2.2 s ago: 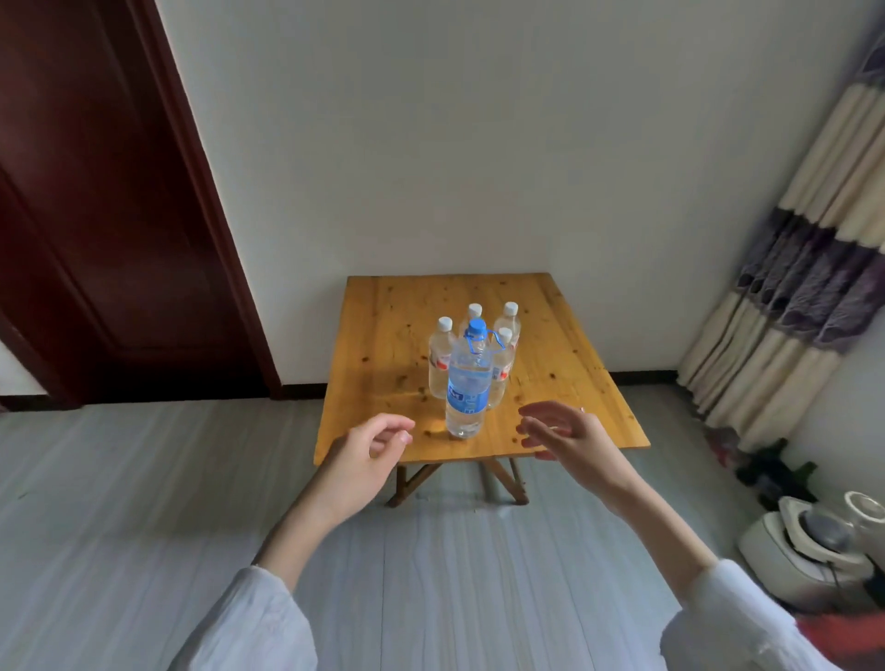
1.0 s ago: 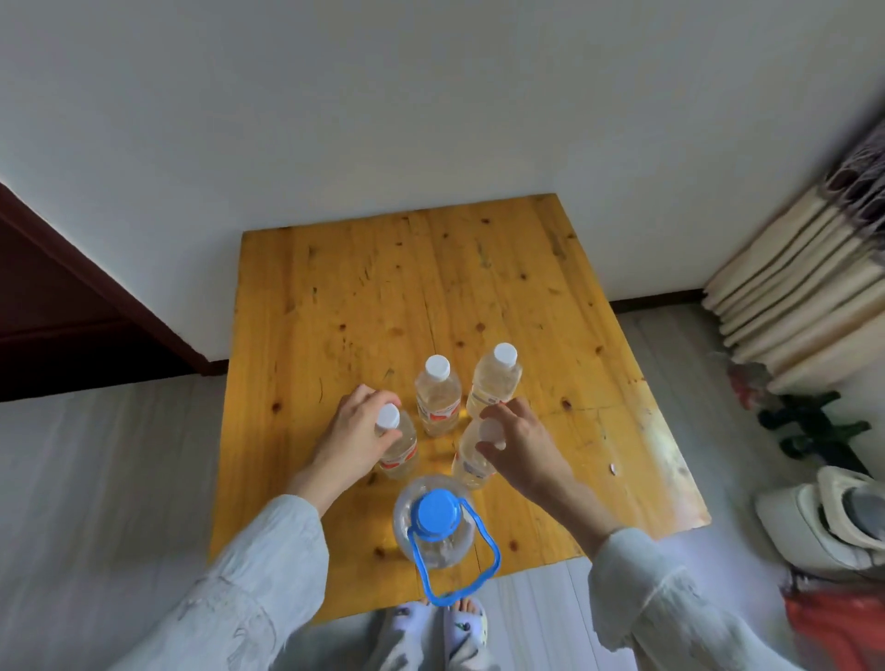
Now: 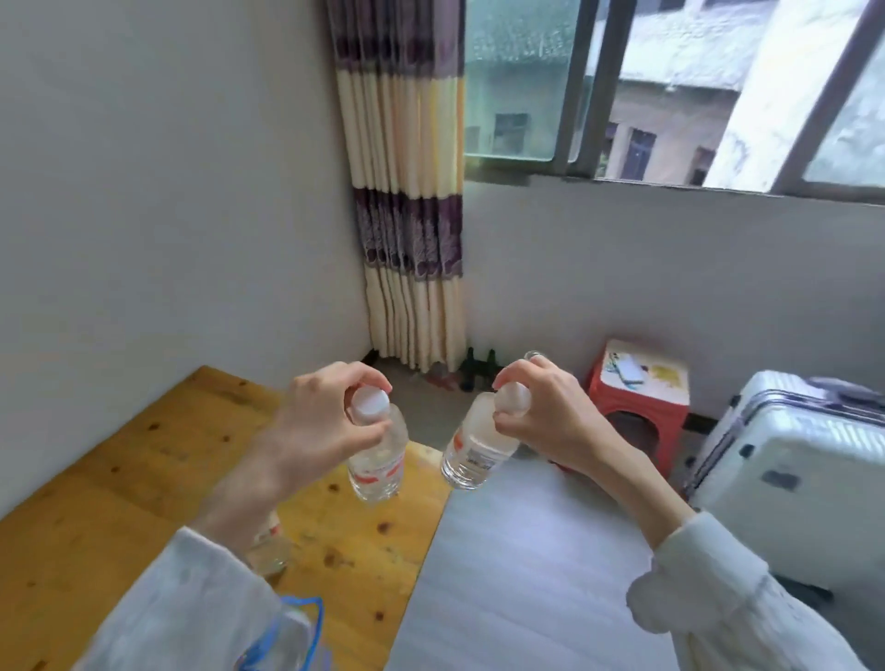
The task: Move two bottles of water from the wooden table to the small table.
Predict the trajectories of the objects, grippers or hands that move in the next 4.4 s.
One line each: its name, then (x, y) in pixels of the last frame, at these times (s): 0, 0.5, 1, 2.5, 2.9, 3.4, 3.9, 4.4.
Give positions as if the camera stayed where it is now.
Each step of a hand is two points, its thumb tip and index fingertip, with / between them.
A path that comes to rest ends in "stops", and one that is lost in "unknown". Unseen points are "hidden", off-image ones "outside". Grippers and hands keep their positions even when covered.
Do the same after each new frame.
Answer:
small white-capped water bottle: (375, 450) outside outside hidden hidden hidden hidden hidden
small white-capped water bottle: (483, 439) outside hidden hidden hidden hidden hidden hidden
left hand: (388, 425)/(392, 393) outside outside unknown
right hand: (499, 412)/(493, 386) outside unknown

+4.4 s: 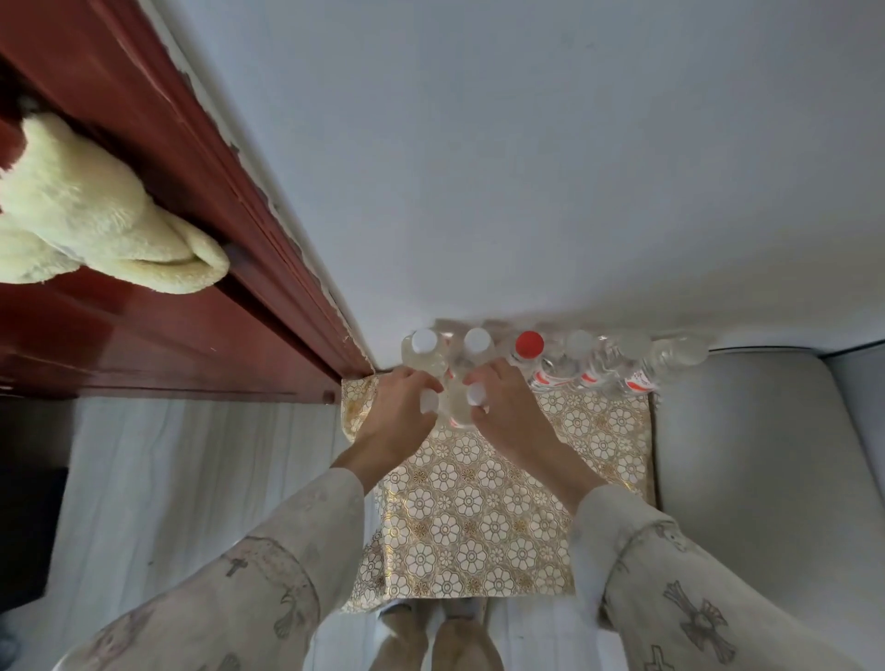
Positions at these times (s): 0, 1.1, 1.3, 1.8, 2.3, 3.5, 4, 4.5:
small white-capped water bottle: (429, 408) (431, 386) stops
small white-capped water bottle: (465, 404) (478, 365) stops
left hand: (430, 410)/(437, 385) outside unknown
right hand: (484, 400)/(468, 375) outside unknown

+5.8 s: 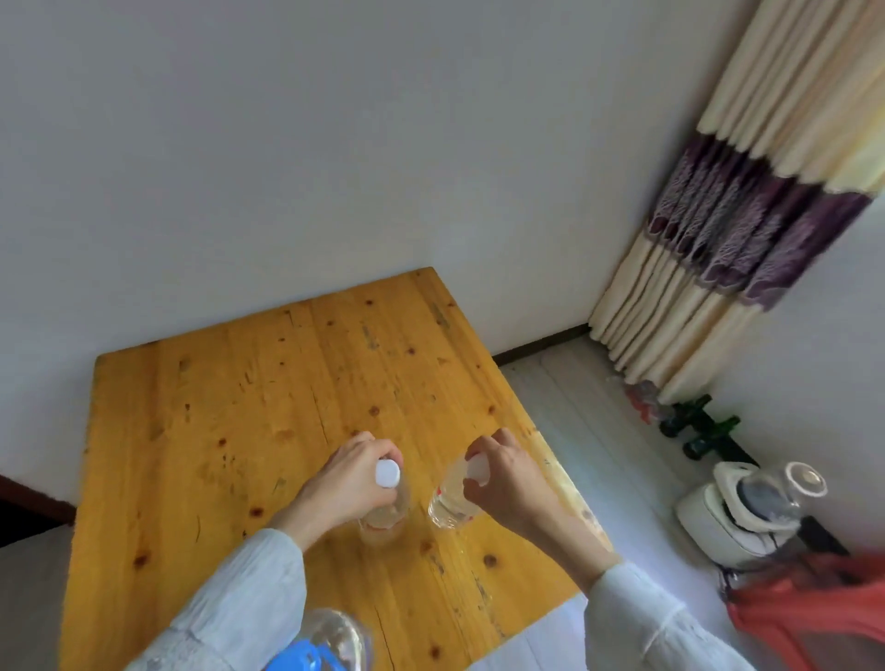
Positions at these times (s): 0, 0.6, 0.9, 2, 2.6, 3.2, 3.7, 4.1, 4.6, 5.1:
small white-capped water bottle: (383, 502) outside hidden hidden hidden hidden hidden hidden hidden hidden
small white-capped water bottle: (458, 494) outside hidden hidden hidden hidden hidden hidden hidden hidden
left hand: (392, 486)/(405, 465) outside unknown
right hand: (467, 476)/(468, 449) outside unknown

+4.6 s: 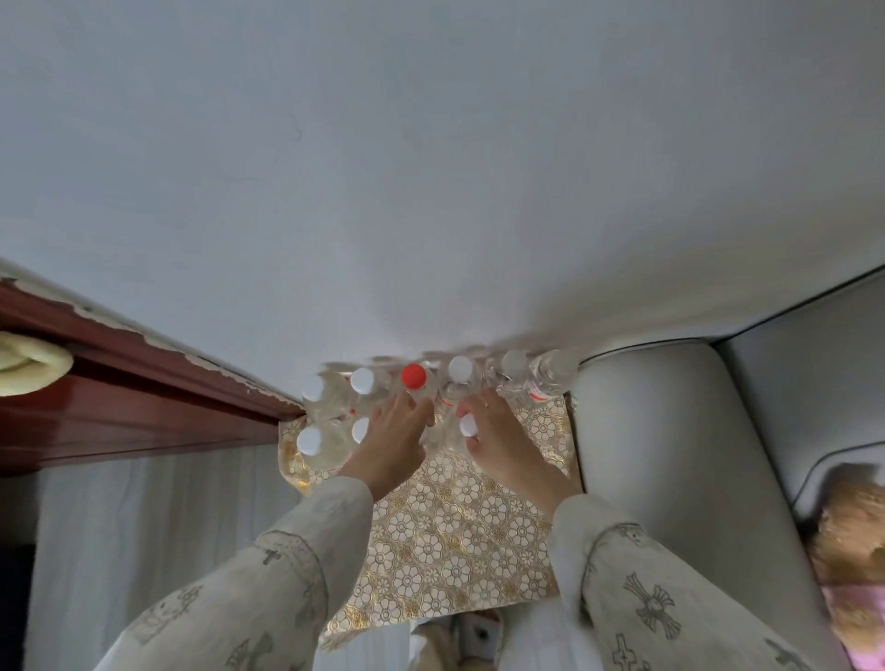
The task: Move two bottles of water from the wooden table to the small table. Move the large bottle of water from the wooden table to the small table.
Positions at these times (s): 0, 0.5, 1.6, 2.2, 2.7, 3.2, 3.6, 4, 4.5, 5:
small white-capped water bottle: (463, 430) (486, 425) stops
left hand: (414, 435)/(429, 416) (409, 434)/(402, 395) unknown
right hand: (471, 434)/(454, 411) (451, 421)/(457, 388) unknown

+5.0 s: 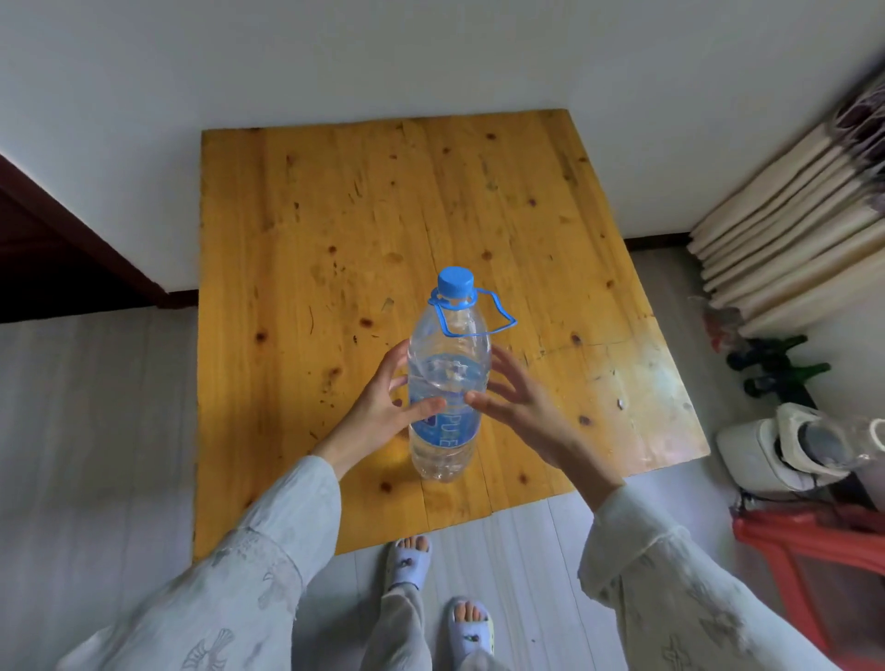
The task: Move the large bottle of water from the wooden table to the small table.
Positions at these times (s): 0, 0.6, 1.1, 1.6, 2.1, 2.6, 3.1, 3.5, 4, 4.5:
large blue-capped water bottle: (447, 383) (494, 400) outside hidden hidden hidden hidden hidden hidden hidden
left hand: (450, 401)/(425, 336) (489, 424)/(473, 339) outside unknown
right hand: (461, 398)/(470, 343) (513, 416)/(545, 353) outside unknown

